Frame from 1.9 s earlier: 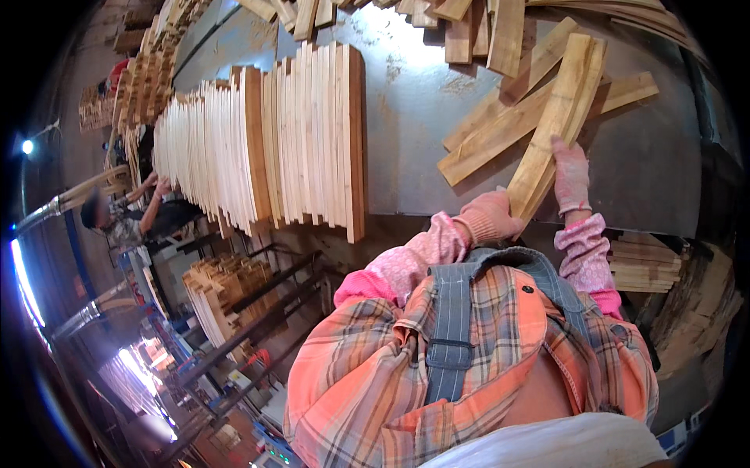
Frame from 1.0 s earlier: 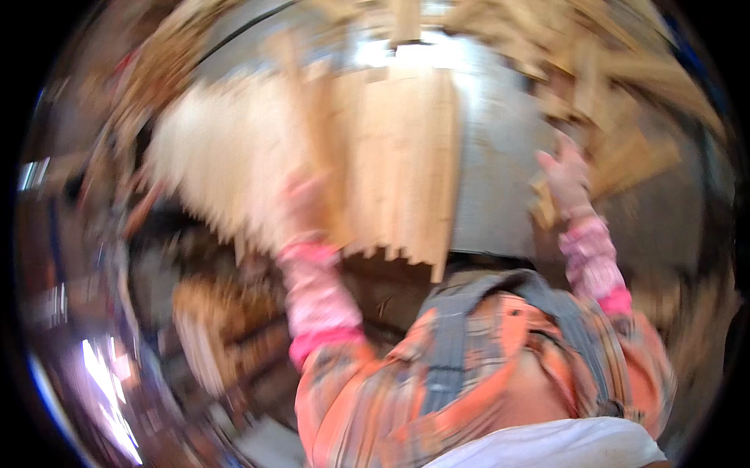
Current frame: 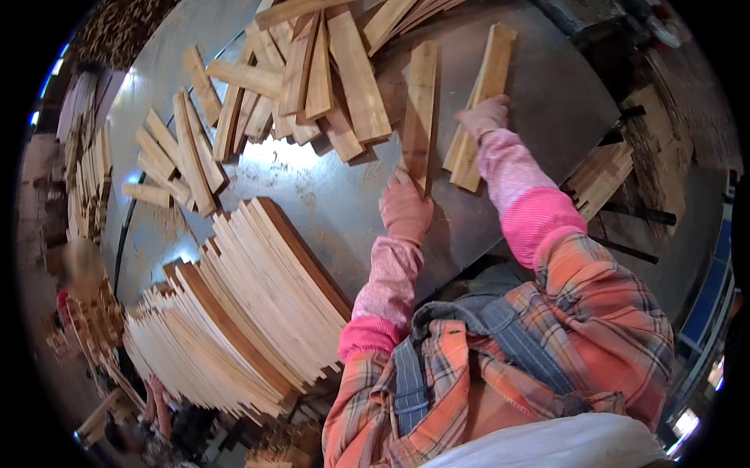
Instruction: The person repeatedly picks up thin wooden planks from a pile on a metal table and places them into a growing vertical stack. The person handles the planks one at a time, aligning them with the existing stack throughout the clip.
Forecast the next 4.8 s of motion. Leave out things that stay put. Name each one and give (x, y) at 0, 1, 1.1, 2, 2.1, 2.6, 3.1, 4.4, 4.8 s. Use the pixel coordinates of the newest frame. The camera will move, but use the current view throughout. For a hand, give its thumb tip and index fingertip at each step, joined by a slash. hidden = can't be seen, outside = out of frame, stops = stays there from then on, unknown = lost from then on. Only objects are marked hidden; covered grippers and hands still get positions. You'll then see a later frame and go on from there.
thin wooden plank: (418, 115) (312, 253) (314, 254) hidden hidden hidden hidden hidden hidden
pair of wooden planks: (482, 105) (326, 251) (329, 250) (325, 252) stops
bundle of long curved planks: (410, 14) (410, 14) (410, 14) outside outside (461, 125) (473, 101) (434, 217) (263, 320)
left hand: (430, 200)/(400, 175) (363, 311)/(339, 300) (356, 305)/(331, 296) (405, 33)/(369, 10) (415, 44)/(383, 28) (479, 199)/(455, 189) (468, 119)/(435, 95) (439, 231)/(398, 211) (260, 345)/(245, 336)
right hand: (466, 116)/(502, 103) (348, 293)/(353, 272) (348, 289)/(355, 269) (424, 1)/(416, 6) (427, 5)/(428, 13) (491, 180)/(503, 162) (473, 96)/(473, 92) (455, 207)/(456, 200) (285, 334)/(285, 319)

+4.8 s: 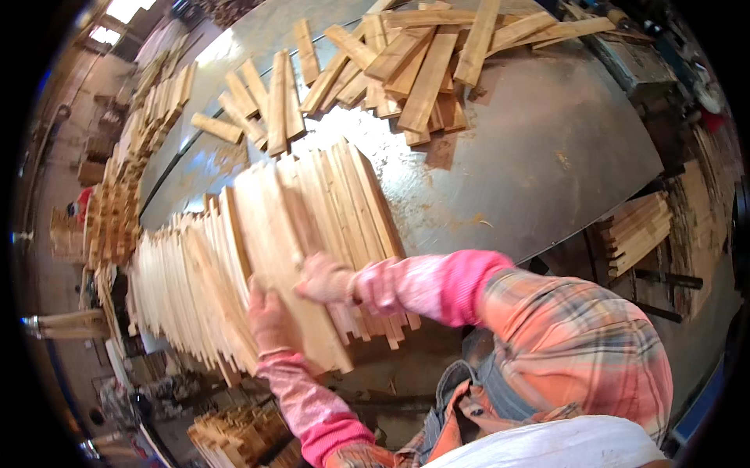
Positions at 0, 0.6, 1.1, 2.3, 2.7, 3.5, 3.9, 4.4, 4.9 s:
bundle of long curved planks: (287, 263) (255, 266) (255, 266) (255, 266) (255, 266) (255, 266) (255, 266) (255, 266) hidden
thin wooden plank: (398, 53) (398, 53) (413, 44) (272, 199) (283, 208) (286, 251) (280, 257) (279, 243) hidden
curved wooden plank: (477, 41) (477, 41) (477, 41) (477, 41) (435, 67) (465, 72) (434, 155) (301, 253) (284, 252)
long wooden plank: (428, 80) (446, 65) (472, 91) (454, 156) stops
bundle of wooden planks: hidden hidden hidden hidden hidden hidden hidden (487, 88) (478, 65)
left hand: (273, 287)/(259, 275) (288, 182)/(263, 172) (409, 87)/(380, 73) (331, 260)/(326, 256) (333, 294)/(314, 288) (298, 329)/(282, 321) (299, 329)/(288, 331) (308, 306)/(282, 290) (430, 211)/(395, 185)
right hand: (304, 286)/(310, 273) (394, 99)/(400, 91) (471, 106)/(461, 93) (482, 128)/(465, 106) (503, 95)/(501, 62) (463, 111)/(491, 97) (448, 182)/(427, 160) (321, 300)/(328, 288) (479, 108)/(490, 112)

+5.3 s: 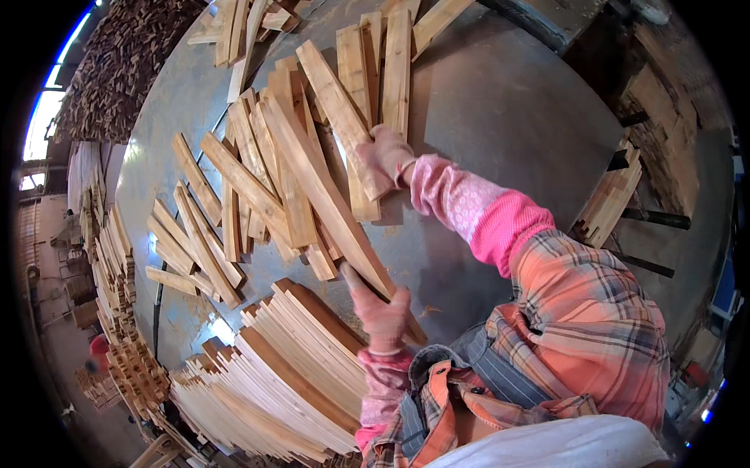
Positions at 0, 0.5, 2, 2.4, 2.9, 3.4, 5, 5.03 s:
long wooden plank: (332, 205) (311, 146) hidden hidden hidden hidden hidden hidden
bundle of wooden planks: (346, 117) (347, 118) (444, 288) (362, 314) (415, 286) (409, 317) (302, 377) (302, 377)
few curved wooden planks: (244, 185) (244, 185) hidden hidden hidden hidden (275, 206) (275, 205)
left hand: (396, 277)/(342, 255) (356, 153)/(329, 142) (420, 275)/(403, 270) (343, 339)/(307, 320) (415, 310)/(395, 296) (391, 326)/(369, 311) (315, 219)/(321, 214) (318, 221)/(323, 218)
right hand: (361, 151)/(373, 141) (375, 129)/(381, 131) (425, 267)/(437, 248) (381, 298)/(356, 242) (442, 261)/(440, 248) (410, 300)/(419, 291) (364, 152)/(370, 147) (368, 147)/(373, 142)

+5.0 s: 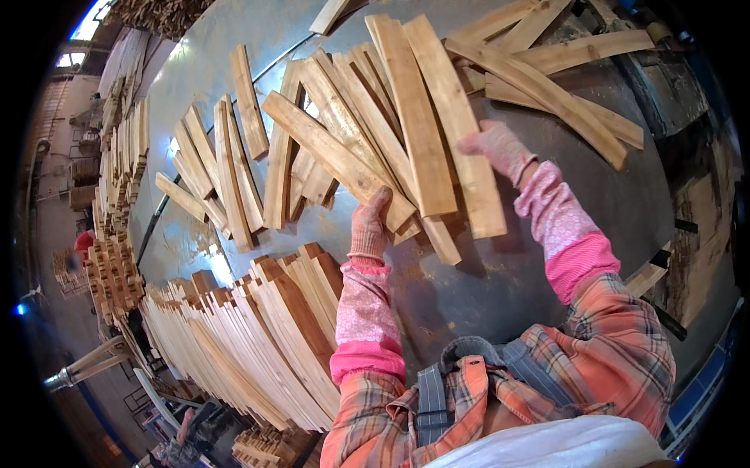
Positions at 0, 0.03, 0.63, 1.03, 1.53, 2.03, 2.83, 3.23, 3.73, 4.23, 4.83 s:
few curved wooden planks: (337, 158) (338, 157) (367, 166) (364, 186) (376, 304) (397, 302) (366, 292) (366, 292) hidden hidden hidden
few wide wooden planks: (457, 123) (463, 121) (430, 102) (448, 108) (428, 292) (411, 290) (386, 287) (386, 287) hidden hidden hidden
small bundle of thin planks: hidden hidden hidden hidden (343, 339) (343, 339) (343, 339) (351, 214) (375, 145) (429, 183) (414, 171)
long arched planks: hidden hidden hidden hidden hidden hidden (503, 68) (503, 68) (503, 68) (503, 68) (462, 54)
curved wooden plank: (545, 96) (545, 96) (545, 96) (545, 96) (545, 96) (545, 96) (545, 96) (545, 96) (460, 114) (547, 110) (547, 110)
left hand: (380, 191)/(384, 187) (381, 195)/(384, 191) (422, 232)/(369, 225) (393, 199)/(366, 195) (411, 337)/(365, 331) (429, 333)/(396, 313) (424, 319)/(381, 300) (416, 230)/(377, 217) (372, 158)/(345, 159) (432, 209)/(400, 212) (435, 216)/(402, 218)
right hand: (460, 146)/(463, 141) (467, 144)/(469, 139) (438, 131)/(464, 106) (450, 110)/(467, 93) (462, 314)/(471, 271) (446, 269)/(449, 250) (438, 306)/(444, 286) (396, 166)/(424, 125) (462, 126)/(455, 106) (465, 204)/(456, 192) (510, 86)/(517, 73)

